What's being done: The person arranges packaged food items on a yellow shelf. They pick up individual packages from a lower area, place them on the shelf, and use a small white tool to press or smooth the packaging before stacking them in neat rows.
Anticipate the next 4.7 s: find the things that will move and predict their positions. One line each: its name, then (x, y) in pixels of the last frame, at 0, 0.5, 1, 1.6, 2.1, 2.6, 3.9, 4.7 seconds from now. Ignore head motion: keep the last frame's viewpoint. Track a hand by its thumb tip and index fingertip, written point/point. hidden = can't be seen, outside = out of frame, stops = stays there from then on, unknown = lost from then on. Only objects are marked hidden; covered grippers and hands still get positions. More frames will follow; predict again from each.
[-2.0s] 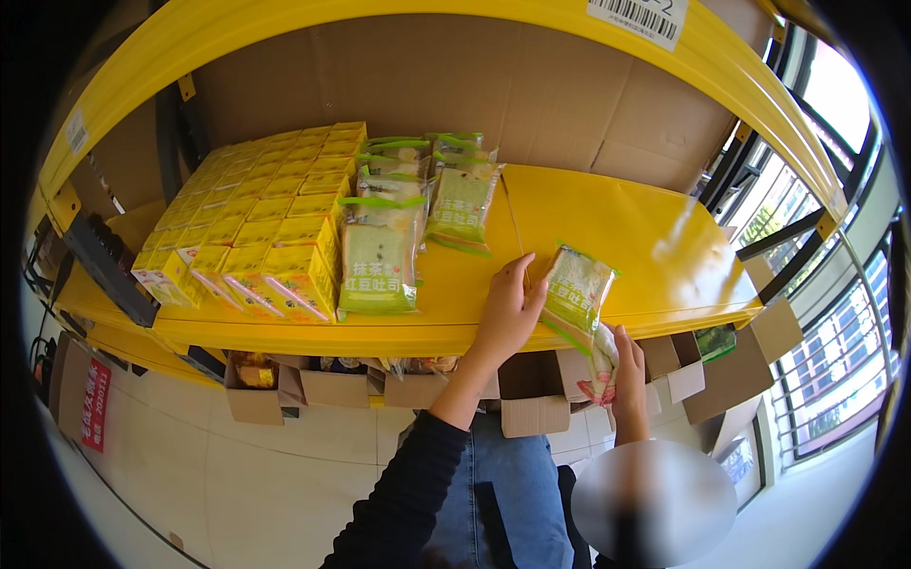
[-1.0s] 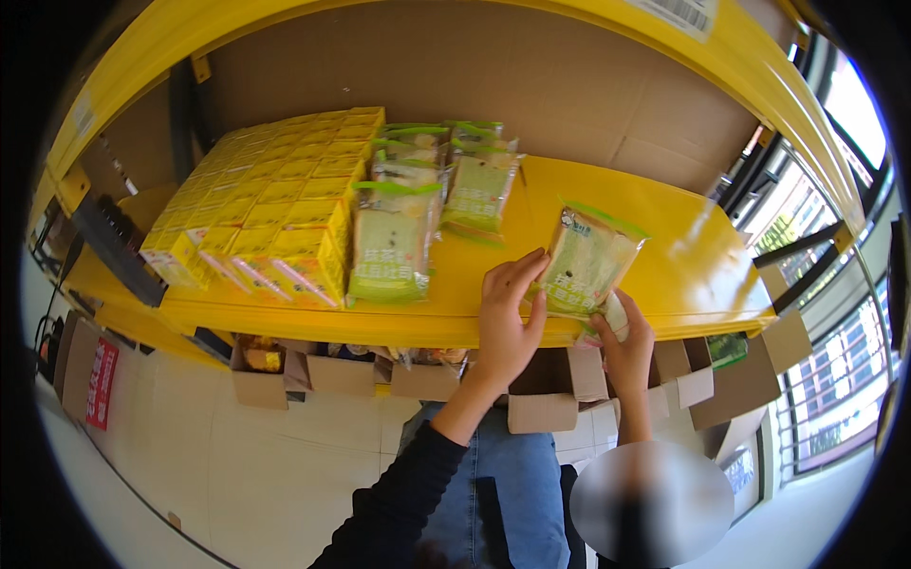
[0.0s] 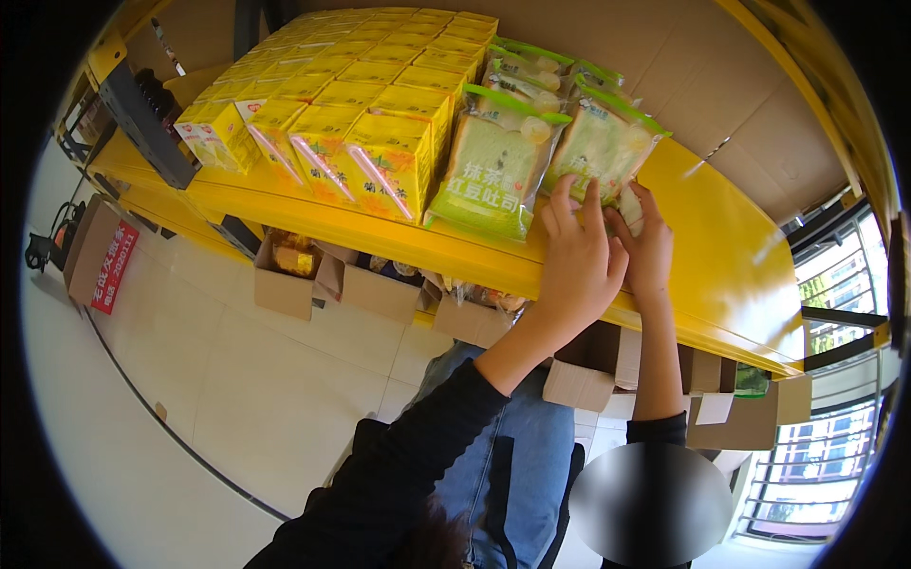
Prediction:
white and pink cloth: (629, 211) (672, 251) (652, 425) hidden hidden (629, 459) outside (529, 314)
left hand: (613, 241)/(594, 184) (619, 247)/(614, 242) (520, 361)/(524, 363) (358, 458)/(352, 443) (364, 452)/(352, 463) (362, 448)/(351, 456) (502, 285)/(492, 300) (499, 315)/(495, 298)
right hand: (609, 208)/(626, 187) (681, 229)/(690, 213) (667, 413)/(687, 384) (622, 471)/(614, 466) (626, 468)/(619, 460) (617, 467)/(635, 442) outside/(386, 566) (521, 281)/(525, 263)

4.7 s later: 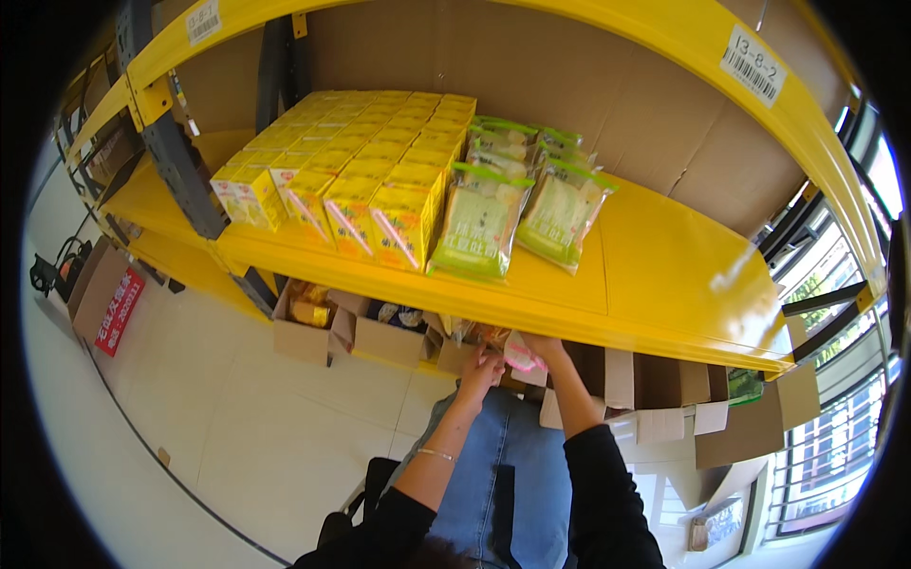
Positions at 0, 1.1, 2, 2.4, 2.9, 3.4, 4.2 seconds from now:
white and pink cloth: (522, 356) (638, 401) (625, 293) (648, 279) (688, 303) (654, 286) (688, 285)
bun in clear wrapper with red label: hidden (652, 345) (662, 302) (670, 291) (655, 292) (665, 294) (656, 294)
left hand: (495, 355)/(491, 343) (610, 392)/(622, 345) (621, 345)/(626, 315) (625, 343)/(630, 314) (623, 342)/(636, 310) (621, 342)/(631, 315) (630, 323)/(650, 276)
right hand: (513, 326)/(515, 310) (640, 399)/(669, 369) (609, 312)/(615, 286) (636, 292)/(641, 274) (681, 307)/(688, 295) (640, 311)/(641, 284) (686, 292)/(687, 289)

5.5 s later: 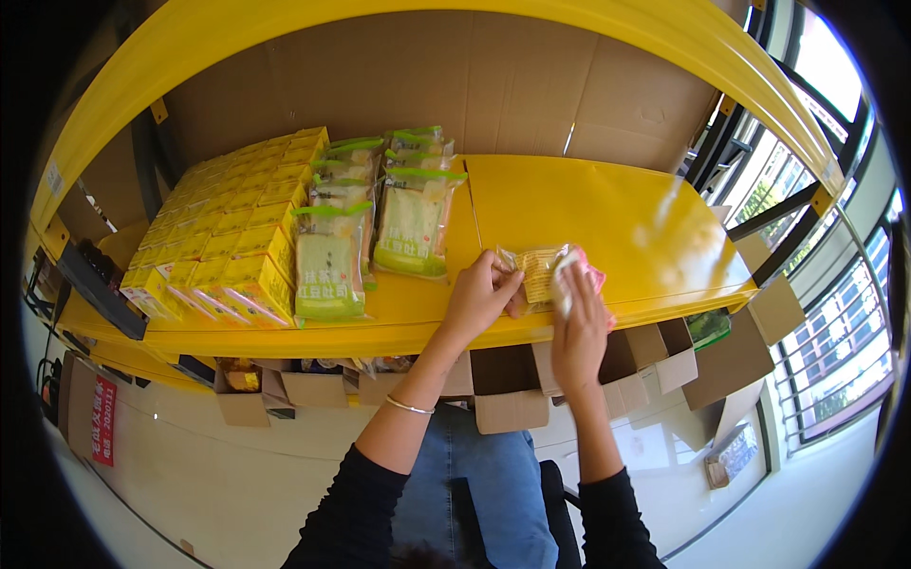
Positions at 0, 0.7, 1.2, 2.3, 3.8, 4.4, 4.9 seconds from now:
white and pink cloth: (574, 277) (607, 267) (599, 269) (604, 304) (508, 157) (497, 156) (501, 155)
bun in clear wrapper with red label: (538, 277) (547, 264) (550, 270) (562, 285) (487, 157) stops
left hand: (520, 272)/(507, 274) (516, 277)/(504, 273) (505, 274)/(498, 261) (518, 280)/(511, 269) (497, 191)/(468, 167) stops
right hand: (562, 306)/(564, 274) (601, 283)/(605, 262) (605, 278)/(606, 269) (600, 294)/(609, 292) (504, 164)/(512, 154) (494, 162)/(498, 155) (501, 161)/(504, 154)

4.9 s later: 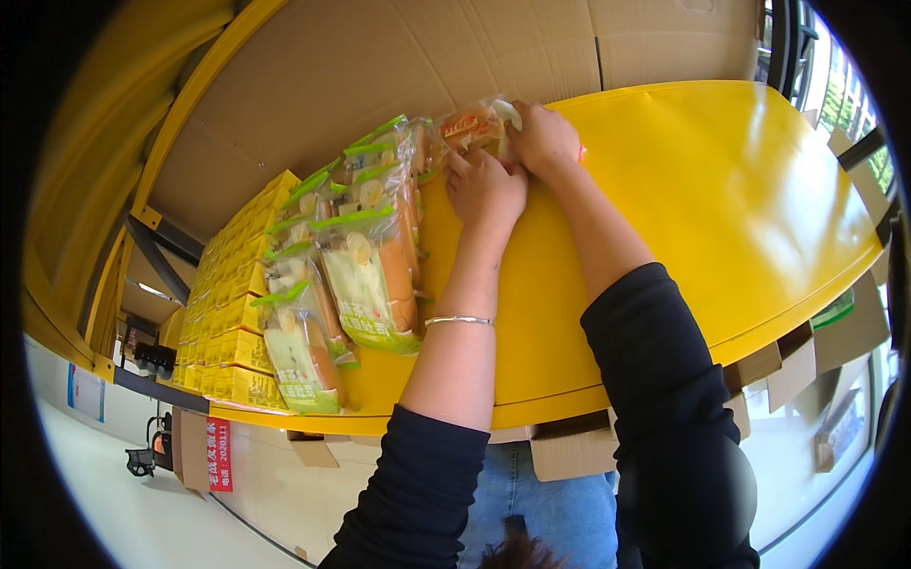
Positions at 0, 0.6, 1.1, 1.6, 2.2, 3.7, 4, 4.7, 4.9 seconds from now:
white and pink cloth: (510, 115) (606, 221) (462, 459) (414, 402) (465, 514) (572, 366) (576, 314) (580, 258) (600, 223)
bun in clear wrapper with red label: (471, 129) (452, 138) stops
bun in clear wrapper with red label: hidden hidden hidden hidden (424, 462) (605, 292) (598, 282) (576, 288) (600, 282)
left hand: (511, 162)/(473, 151) (628, 440)/(629, 403) (429, 438)/(416, 417) (409, 408)/(402, 388) (425, 491)/(437, 470) (542, 279)/(547, 264) (544, 284)/(549, 270) (548, 295)/(551, 252) (553, 300)/(557, 253)
right hand: (512, 124)/(515, 112) (596, 227)/(596, 192) (468, 457)/(453, 439) (412, 408)/(409, 385) (456, 515)/(437, 510) (546, 418)/(535, 373) (556, 369)/(554, 320) (569, 276)/(568, 240) (598, 232)/(605, 214)

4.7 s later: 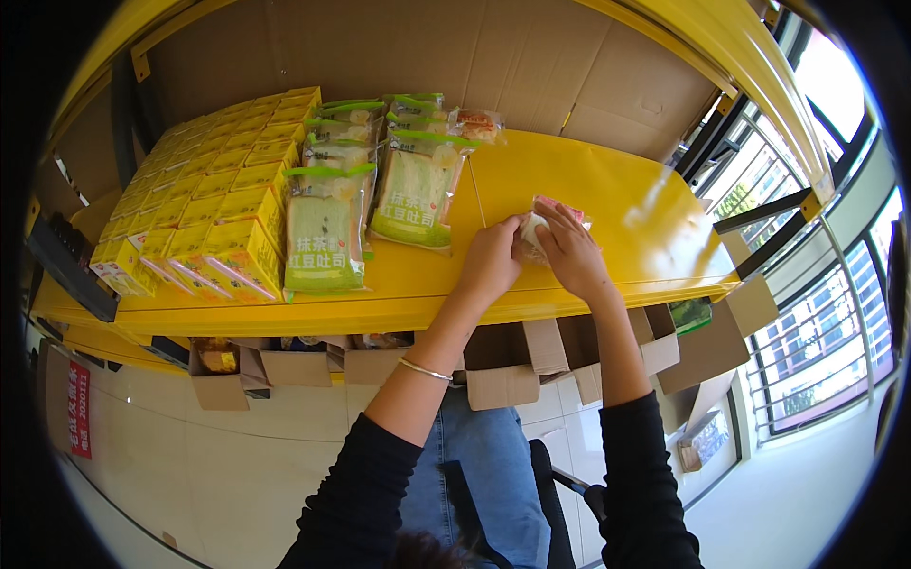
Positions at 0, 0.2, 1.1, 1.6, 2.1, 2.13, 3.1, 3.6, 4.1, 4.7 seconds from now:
white and pink cloth: (545, 223) (551, 212) (572, 276) (560, 274) (536, 212) (536, 212) (581, 242) (614, 237) (556, 238) (611, 268)
bun in clear wrapper with red label: (538, 242) (547, 245) (561, 248) (577, 249) (530, 260) (530, 260) (544, 223) (544, 198) (545, 263) (562, 251)
left hand: (517, 244)/(527, 216) (520, 247)/(531, 217) (551, 290)/(567, 241) (545, 254)/(551, 237) (521, 226)/(527, 245) (522, 226)/(526, 245) (524, 229)/(521, 238) (513, 243)/(539, 215) (529, 254)/(529, 239) (523, 249)/(506, 210)
right hand: (540, 230)/(537, 213) (552, 215)/(552, 210) (567, 301)/(568, 268) (557, 306)/(559, 269) (535, 234)/(533, 208) (536, 231)/(535, 208) (577, 253)/(578, 234) (621, 243)/(616, 237) (558, 256)/(556, 233) (611, 250)/(609, 251)

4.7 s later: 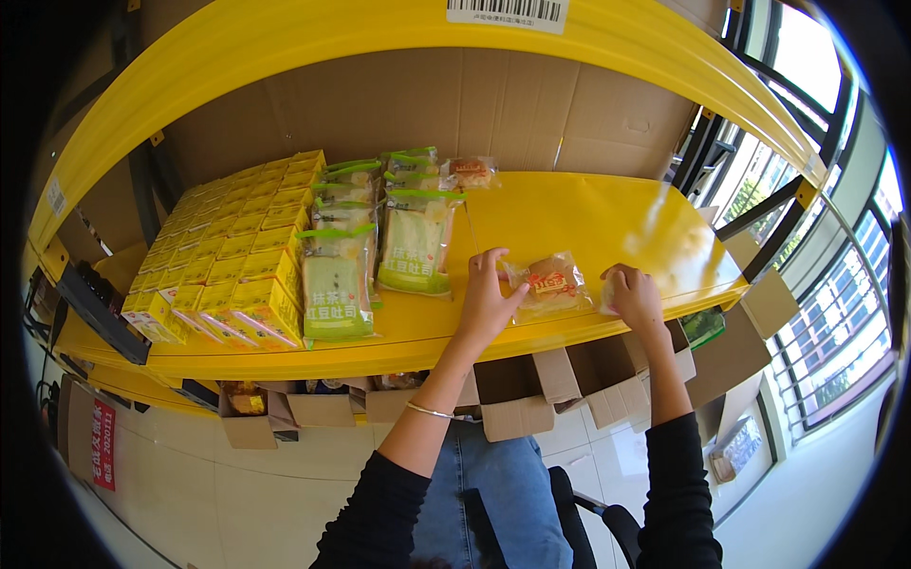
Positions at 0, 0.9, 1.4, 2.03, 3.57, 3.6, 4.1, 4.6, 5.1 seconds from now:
white and pink cloth: (611, 293) (574, 263) (520, 193) (502, 191) (578, 321) (578, 334) (440, 381) (428, 392) (536, 433)
bun in clear wrapper with red label: (548, 284) (545, 225) (503, 176) (490, 172) (480, 184) stops
left hand: (522, 286)/(502, 251) (521, 239)/(498, 214) (492, 191)/(466, 173) (482, 185)/(456, 167) (461, 428)/(461, 413) (452, 425)/(450, 410) (411, 363)/(407, 353) (377, 386)/(384, 383) (443, 422)/(447, 413)
right hand: (608, 276)/(607, 277) (559, 234)/(562, 232) (514, 186)/(519, 186) (503, 181)/(504, 179) (574, 319)/(573, 309) (564, 335)/(564, 324) (426, 370)/(431, 348) (420, 393)/(423, 366) (520, 451)/(516, 422)

